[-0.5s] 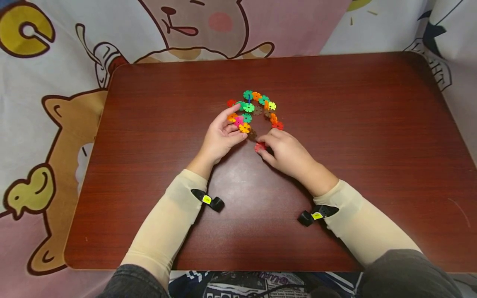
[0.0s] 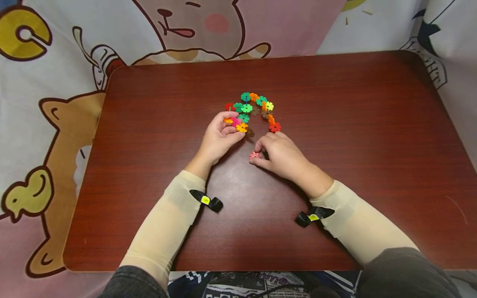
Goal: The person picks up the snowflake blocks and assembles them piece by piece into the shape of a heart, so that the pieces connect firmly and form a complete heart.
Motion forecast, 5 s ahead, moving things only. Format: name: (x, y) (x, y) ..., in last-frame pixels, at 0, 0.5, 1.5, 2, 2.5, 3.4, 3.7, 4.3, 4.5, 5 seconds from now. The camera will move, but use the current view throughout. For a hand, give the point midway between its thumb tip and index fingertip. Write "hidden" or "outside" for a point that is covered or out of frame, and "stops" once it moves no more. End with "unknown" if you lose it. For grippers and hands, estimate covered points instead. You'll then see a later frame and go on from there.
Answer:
multicolored snowflake block chain: (247, 108) (246, 109) (245, 108) (247, 110) (248, 110) (249, 111) (243, 107) (237, 104) stops
red snowflake block: (255, 155) (260, 145) (253, 140) (252, 144) (251, 145) (251, 143) (248, 135) (243, 129) stops
left hand: (247, 125) (246, 124) (245, 123) (247, 126) (249, 127) (248, 126) (243, 120) (236, 116) stops
right hand: (260, 157) (261, 147) (258, 143) (256, 145) (256, 146) (256, 144) (262, 135) (258, 137) (256, 132) (246, 128)

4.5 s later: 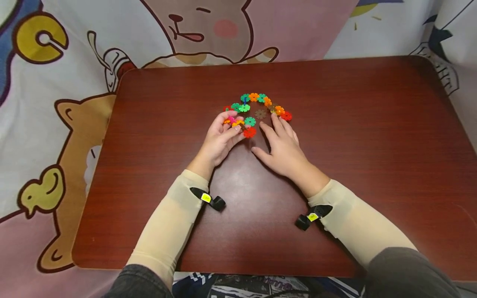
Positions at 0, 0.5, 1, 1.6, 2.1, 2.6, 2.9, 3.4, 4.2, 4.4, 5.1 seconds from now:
red snowflake block: (250, 132) (250, 133) (252, 135) (252, 136) (255, 140) (256, 141) (255, 141) (254, 140) (255, 139) (255, 141) (255, 145)
green snowflake block: (250, 122) (248, 122) (250, 132) (253, 144) (263, 153) (262, 152) (263, 151) (262, 145) (262, 145) (262, 146) (262, 151)
brown snowflake block: (261, 114) (261, 114) (253, 119) (256, 129) hidden hidden hidden hidden hidden hidden (260, 140)
lime-yellow snowflake block: (277, 109) (273, 110) (264, 119) hidden hidden (270, 151) stops
left hand: (243, 120) (244, 120) (246, 121) (246, 122) (251, 128) (253, 131) (253, 131) (252, 130) (253, 132) (254, 134) (254, 136)
right hand: (263, 136) (252, 132) (258, 140) (257, 149) (264, 153) (266, 155) (267, 155) (270, 147) (267, 147) (267, 149) (275, 135)

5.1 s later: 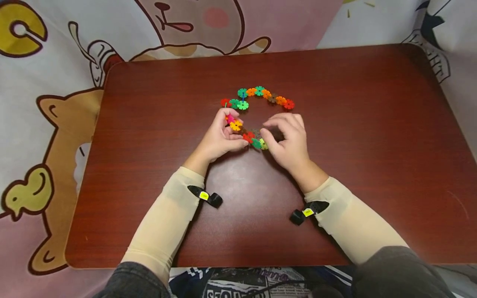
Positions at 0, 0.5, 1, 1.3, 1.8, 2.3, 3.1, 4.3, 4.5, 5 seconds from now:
red snowflake block: (249, 137) (248, 137) (245, 134) (245, 132) (246, 137) (240, 142) (240, 140) (241, 138) (240, 136) (236, 130)
green snowflake block: (256, 143) (254, 145) (252, 141) (252, 140) (252, 143) (243, 148) (245, 147) (248, 146) (247, 144) (244, 137)
brown snowflake block: (256, 132) (256, 132) (256, 132) (256, 132) (256, 132) (256, 132) (256, 132) (255, 145) (252, 141) (251, 143)
left hand: (248, 129) (248, 128) (247, 124) (248, 124) (248, 120) (242, 120) (250, 128) (251, 138) (250, 137) (246, 129)
right hand: (269, 127) (284, 112) (282, 115) (275, 122) (273, 127) (270, 128) (260, 133) (262, 147) (264, 145) (261, 147)

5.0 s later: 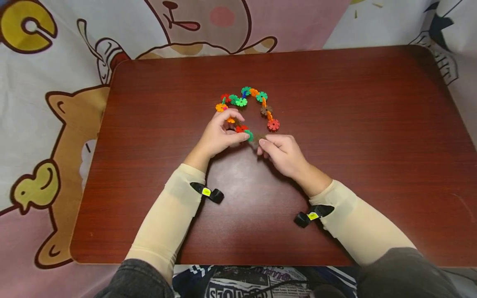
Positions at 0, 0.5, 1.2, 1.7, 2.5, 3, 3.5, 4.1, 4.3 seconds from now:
right hand: (266, 146) (266, 151) (266, 150) (267, 149) (259, 148) (262, 149) (277, 145) (275, 149) (274, 148)

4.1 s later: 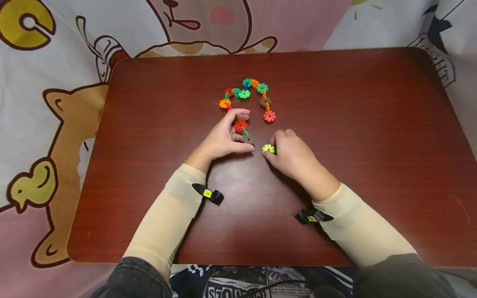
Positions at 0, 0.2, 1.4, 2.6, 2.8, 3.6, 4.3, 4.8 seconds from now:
multicolored snowflake block chain: (244, 94) (244, 94) (250, 96) (253, 101) stops
lime-yellow snowflake block: (268, 148) (268, 147) (259, 140) (260, 138) (260, 137) (261, 144) (257, 138) (256, 136)
right hand: (275, 149) (274, 148) (267, 139) (277, 127) (279, 125) (272, 132) (272, 129) (271, 128)

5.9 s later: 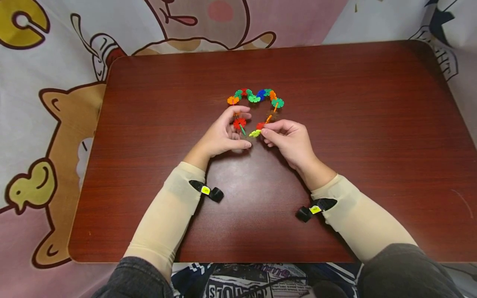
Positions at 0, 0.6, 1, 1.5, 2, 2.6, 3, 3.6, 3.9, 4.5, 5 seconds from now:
multicolored snowflake block chain: (254, 99) (254, 95) (255, 96) (255, 96) (242, 109) (225, 158) (231, 159) (245, 149) (245, 153) (246, 156) (246, 157)
red snowflake block: (240, 123) (242, 122) (242, 124) (244, 125) (247, 144) (263, 176) (268, 172) (272, 180) (266, 187) (266, 191) (265, 192)
green snowflake block: (242, 130) (246, 129) (245, 130) (248, 131) (253, 149) (274, 174) (278, 170) (283, 181) (277, 191) (277, 194) (276, 196)
brown snowflake block: (247, 137) (251, 137) (251, 139) (254, 140) (260, 155) (282, 171) (285, 167) (290, 184) (284, 193) (284, 197) (284, 198)
lime-yellow snowflake block: (255, 132) (258, 132) (258, 132) (260, 132) (264, 144) (278, 162) (281, 159) (290, 172) (286, 182) (285, 186) (285, 187)
left hand: (254, 127) (256, 124) (257, 125) (259, 125) (255, 129) (223, 126) (223, 147) (243, 134) (247, 134) (250, 137) (251, 138)
right hand: (268, 129) (275, 123) (273, 131) (272, 130) (278, 129) (265, 138) (272, 122) (265, 137) (267, 133) (270, 133) (267, 136)

